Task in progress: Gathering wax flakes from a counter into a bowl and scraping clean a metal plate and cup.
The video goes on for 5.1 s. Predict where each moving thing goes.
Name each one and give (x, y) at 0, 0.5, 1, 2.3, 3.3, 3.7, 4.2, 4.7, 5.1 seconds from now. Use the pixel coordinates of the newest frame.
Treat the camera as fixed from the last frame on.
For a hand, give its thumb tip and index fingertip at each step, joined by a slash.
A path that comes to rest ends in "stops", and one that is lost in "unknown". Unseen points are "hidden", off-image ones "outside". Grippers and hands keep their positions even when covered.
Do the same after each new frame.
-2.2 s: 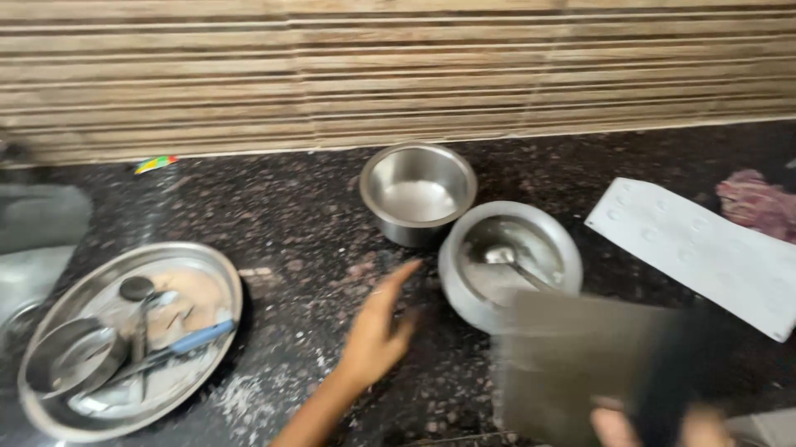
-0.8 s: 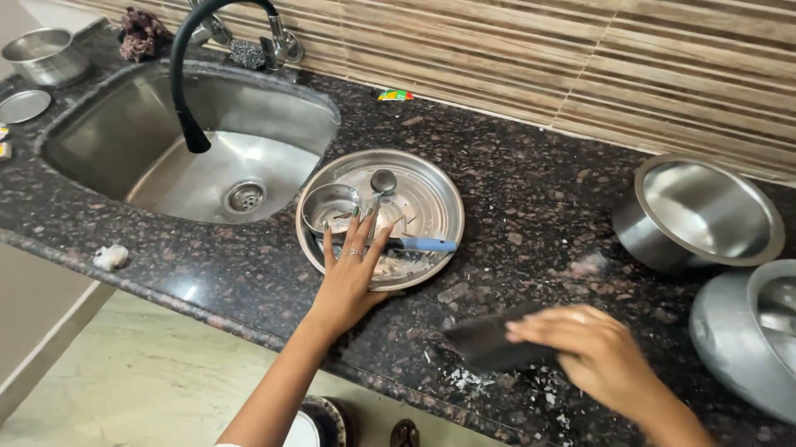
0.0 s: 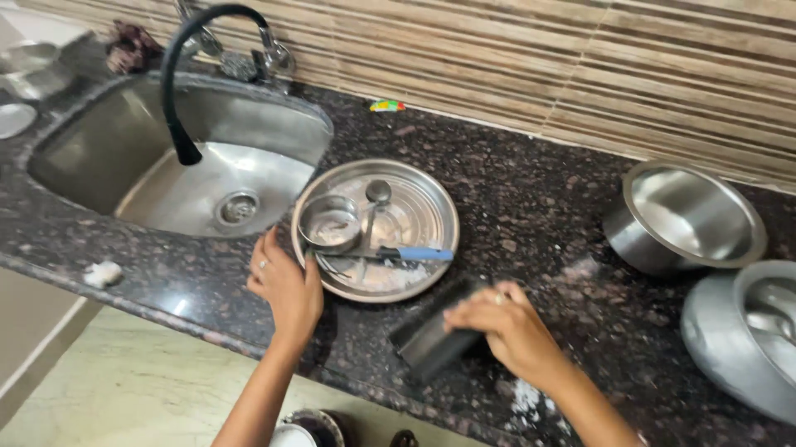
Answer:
steel bench scraper with black handle: (442, 329) (581, 329) (616, 319) stops
round steel plate: (376, 231) (387, 255) (411, 280) (427, 273) stops
small steel cup: (330, 225) (330, 225) (330, 225) (407, 287) (436, 279) (435, 283) (436, 285) (430, 283) (454, 284)
knife with blue handle: (383, 253) (383, 253) (415, 293) (521, 286) (476, 284) (497, 294) (499, 286) (472, 320) (444, 355)
left hand: (313, 257)/(280, 230) (344, 313)/(312, 298) (358, 325)/(317, 295) (357, 281)/(376, 272) (389, 251)/(413, 210) (402, 256)/(436, 222) (401, 256)/(439, 230) (386, 272)/(413, 233) (411, 276)/(432, 252)
right hand: (502, 329)/(461, 329) (607, 367)/(583, 331) (458, 295)/(446, 272) (520, 322)/(519, 307) (499, 317)/(473, 277) (521, 324)/(467, 292) (525, 318)/(472, 289) (487, 325)/(463, 304) (471, 392)/(444, 342)

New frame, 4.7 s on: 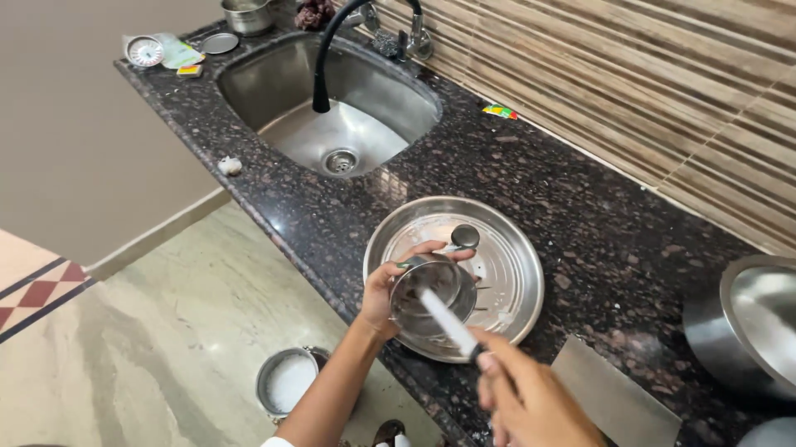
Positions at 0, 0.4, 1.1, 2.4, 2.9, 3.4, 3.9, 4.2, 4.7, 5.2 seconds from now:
small steel cup: (433, 296) (450, 305) (434, 307) (432, 322) (437, 325) (436, 325) (439, 315) (443, 323) stops
knife with blue handle: (473, 350) (434, 370) (442, 373) (424, 374) (418, 384) (417, 383) (439, 395) (422, 384) (454, 380) (446, 389)
left hand: (400, 267)/(444, 241) (421, 281)/(454, 266) (404, 273)/(438, 263) (410, 280)/(441, 272) (412, 287)/(445, 279) (415, 285)/(445, 280) (413, 272)/(446, 266) (418, 282)/(453, 278) (414, 278)/(449, 276) (424, 285)/(455, 281)
right hand: (484, 362)/(471, 331) (441, 417)/(435, 358) (455, 413)/(450, 360) (435, 424)/(432, 371) (428, 436)/(428, 376) (432, 445)/(426, 381) (443, 421)/(439, 373) (432, 430)/(429, 371) (462, 424)/(453, 362) (459, 434)/(454, 379)

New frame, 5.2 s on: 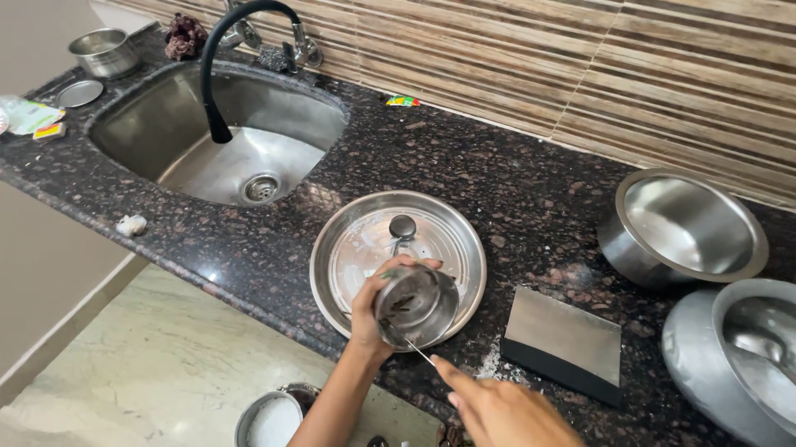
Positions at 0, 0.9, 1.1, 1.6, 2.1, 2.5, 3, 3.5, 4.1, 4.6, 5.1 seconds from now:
small steel cup: (415, 307) (431, 338) (433, 340) (436, 335) (439, 341) (439, 344) (438, 350) (434, 333) (424, 296) stops
knife with blue handle: (434, 364) (495, 325) (494, 330) (506, 313) (508, 307) (508, 313) (497, 306) (505, 301) (499, 311) stops
left hand: (386, 275)/(413, 263) (424, 291)/(452, 298) (437, 296)/(464, 306) (435, 281)/(459, 291) (440, 292)/(456, 301) (438, 293)/(457, 304) (440, 296)/(453, 307) (432, 282)/(458, 291) (398, 257)/(429, 254) stops
right hand: (457, 399)/(438, 353) (497, 349)/(466, 314) (492, 351)/(466, 326) (499, 329)/(470, 293) (513, 327)/(478, 297) (499, 335)/(470, 306) (501, 326)/(463, 304) (501, 325)/(473, 295) (503, 330)/(489, 295) (493, 328)/(481, 302) (493, 331)/(481, 303)

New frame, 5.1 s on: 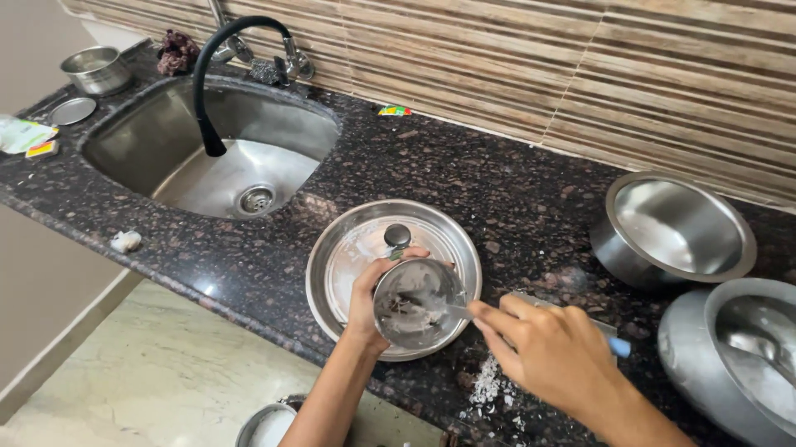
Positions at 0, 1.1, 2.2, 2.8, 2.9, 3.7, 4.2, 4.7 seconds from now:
small steel cup: (419, 304) (423, 308) (407, 296) (385, 301) (384, 299) (401, 293) (402, 285) (403, 279)
knife with blue handle: (491, 317) (483, 316) (491, 313) (466, 322) (470, 298) (488, 301) (472, 307) (477, 276)
left hand: (392, 260)/(425, 255) (401, 265)/(434, 262) (383, 258)/(412, 252) (360, 262)/(389, 255) (362, 264)/(389, 257) (375, 257)/(400, 249) (373, 248)/(401, 239) (373, 245)/(403, 235)
right hand: (484, 333)/(471, 305) (482, 334)/(464, 308) (495, 333)/(455, 308) (457, 341)/(440, 316) (458, 326)/(446, 304) (474, 312)/(466, 293) (459, 311)/(450, 290) (458, 295)/(450, 274)

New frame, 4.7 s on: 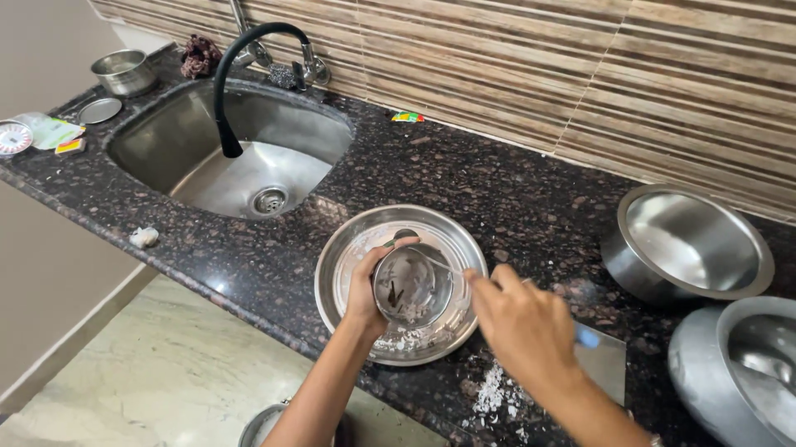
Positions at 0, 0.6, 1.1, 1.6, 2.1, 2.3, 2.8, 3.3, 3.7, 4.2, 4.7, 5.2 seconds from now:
small steel cup: (413, 284) (407, 263) (372, 259) (390, 289) (394, 281) (396, 273) (406, 291) (357, 269) (350, 282) (343, 256) (359, 172) (374, 130)
knife with blue handle: (488, 286) (496, 303) (494, 323) (464, 320) (458, 328) (448, 355) (462, 349) (509, 311) (499, 306) (435, 302) (479, 350) (493, 362)
left hand: (385, 250)/(415, 241) (426, 277)/(432, 250) (358, 242)/(374, 224) (363, 250)/(399, 240) (362, 246)/(400, 235) (371, 243)/(400, 230) (398, 259)/(417, 250) (325, 248)/(345, 238) (303, 262)/(337, 256) (320, 253)/(332, 229) (337, 162)/(346, 167) (371, 173)/(355, 154)
right hand: (468, 303)/(460, 282) (480, 314)/(469, 285) (471, 322)/(468, 296) (454, 332)/(431, 304) (466, 353)/(424, 310) (465, 367)/(428, 320) (462, 350)/(448, 326) (500, 325)/(493, 290) (495, 319)/(485, 285) (449, 322)/(423, 293) (497, 352)/(484, 335) (491, 369)/(489, 347)

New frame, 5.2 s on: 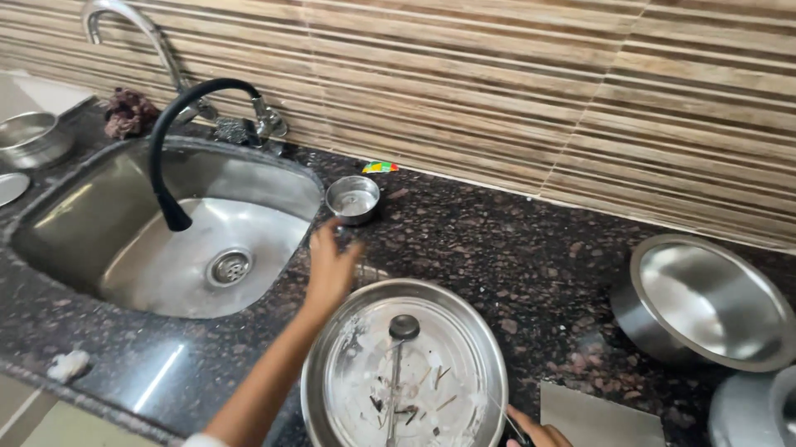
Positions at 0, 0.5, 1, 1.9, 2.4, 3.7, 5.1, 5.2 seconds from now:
knife with blue handle: (516, 428) (473, 373) (494, 396) (467, 402) (454, 396) (438, 404) (441, 378) (426, 413)
left hand: (358, 245)/(336, 225) (406, 434)/(390, 429) (402, 430)/(393, 425) (400, 434)/(409, 442) (396, 436)/(398, 438) (391, 431)/(396, 444) (391, 439)/(389, 441) (392, 444)/(390, 444)
right hand: (515, 438)/(507, 410) (463, 384)/(450, 356) (484, 398)/(460, 371) (471, 419)/(432, 391) (461, 411)/(423, 387) (455, 398)/(416, 377) (455, 396)/(415, 368) (449, 409)/(409, 383)

